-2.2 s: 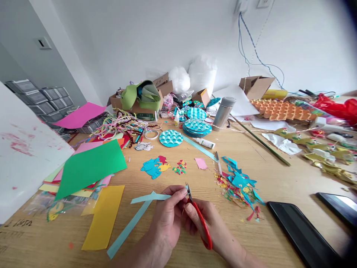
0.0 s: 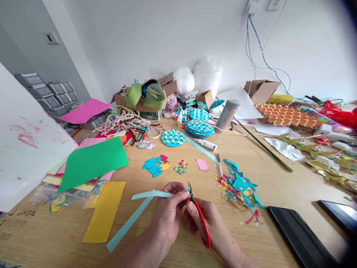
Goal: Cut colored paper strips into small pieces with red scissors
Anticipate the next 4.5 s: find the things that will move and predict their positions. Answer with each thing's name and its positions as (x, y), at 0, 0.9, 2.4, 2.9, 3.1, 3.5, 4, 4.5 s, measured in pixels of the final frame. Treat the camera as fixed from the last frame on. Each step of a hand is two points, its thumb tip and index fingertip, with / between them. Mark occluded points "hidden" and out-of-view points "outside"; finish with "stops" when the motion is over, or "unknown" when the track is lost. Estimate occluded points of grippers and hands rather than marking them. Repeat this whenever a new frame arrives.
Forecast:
light blue paper strip: (159, 194) (159, 194) (166, 178) (168, 177) (169, 177) (170, 175) (171, 175) (175, 174)
left hand: (189, 192)/(181, 188) (188, 193)/(180, 187) (187, 189)/(179, 181) (187, 188)/(180, 180) (189, 190)/(181, 180) (189, 191)/(182, 180) (189, 191)/(182, 180) (189, 191)/(183, 185)
right hand: (184, 202)/(186, 220) (185, 202)/(187, 221) (184, 204)/(189, 224) stops

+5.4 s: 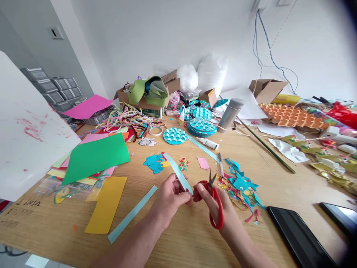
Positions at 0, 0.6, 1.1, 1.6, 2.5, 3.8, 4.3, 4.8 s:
red-handled scissors: (212, 199) (223, 195) (222, 198) (205, 208) (201, 213) stops
light blue paper strip: (179, 174) (207, 177) (210, 176) (187, 171) (186, 175) stops
left hand: (194, 194)/(188, 179) (194, 197)/(190, 180) (193, 190)/(189, 183) (187, 183)/(180, 175) (188, 185)/(182, 180) (186, 182)/(187, 187) (190, 187)/(189, 191) (190, 187)/(188, 192)
right hand: (197, 185)/(195, 197) (201, 185)/(201, 184) (200, 185)/(200, 184) (193, 191)/(191, 207) (185, 197)/(187, 223) (182, 199)/(190, 217) stops

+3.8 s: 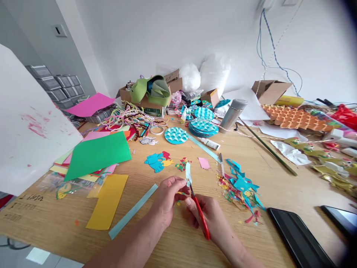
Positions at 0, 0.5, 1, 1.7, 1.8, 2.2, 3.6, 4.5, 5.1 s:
left hand: (186, 181)/(187, 186) (191, 186)/(189, 190) (191, 187)/(189, 191) (191, 186)/(189, 189) (190, 185)/(189, 188) (190, 186)/(190, 189) (189, 184)/(187, 187) (192, 188)/(189, 190) (193, 189)/(189, 190)
right hand: (183, 198)/(190, 216) (184, 197)/(191, 217) (185, 196)/(191, 217) (185, 197)/(192, 218) (184, 198)/(192, 218) (184, 200)/(193, 220) (186, 199)/(194, 222) (185, 198)/(192, 216) (184, 200)/(192, 216)

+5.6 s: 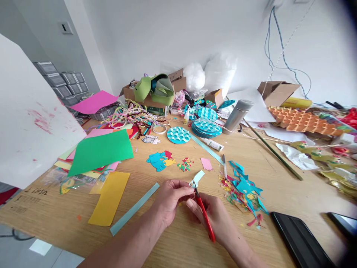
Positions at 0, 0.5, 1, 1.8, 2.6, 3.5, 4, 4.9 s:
light blue paper strip: (198, 177) (199, 178) (200, 180) (203, 184) (203, 184) (206, 185) (207, 187) (202, 182)

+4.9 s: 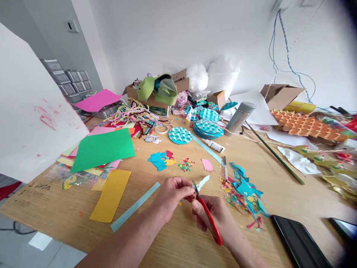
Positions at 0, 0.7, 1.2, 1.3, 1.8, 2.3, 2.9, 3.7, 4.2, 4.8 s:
red-handled scissors: (208, 213) (233, 197) (233, 169) (229, 168) (226, 170) (226, 169) (226, 169) (226, 168) (227, 167) (224, 168)
light blue paper strip: (203, 182) (211, 168) (209, 146) (206, 145) (206, 149) (206, 150) (205, 162) (207, 156) (202, 166) (194, 169)
left hand: (196, 190)/(193, 190) (217, 167)/(211, 168) (214, 145)/(208, 147) (212, 144)/(205, 147) (210, 147)/(205, 148) (210, 147)/(205, 149) (209, 147)/(205, 149) (213, 146)/(210, 147) stops
right hand: (187, 202)/(196, 217) (212, 181)/(208, 197) (212, 157)/(209, 174) (209, 156)/(209, 175) (204, 159)/(212, 175) (202, 158)/(212, 175) (202, 159)/(212, 174) (203, 156)/(214, 174) (204, 157)/(214, 173) (202, 158)/(211, 172)

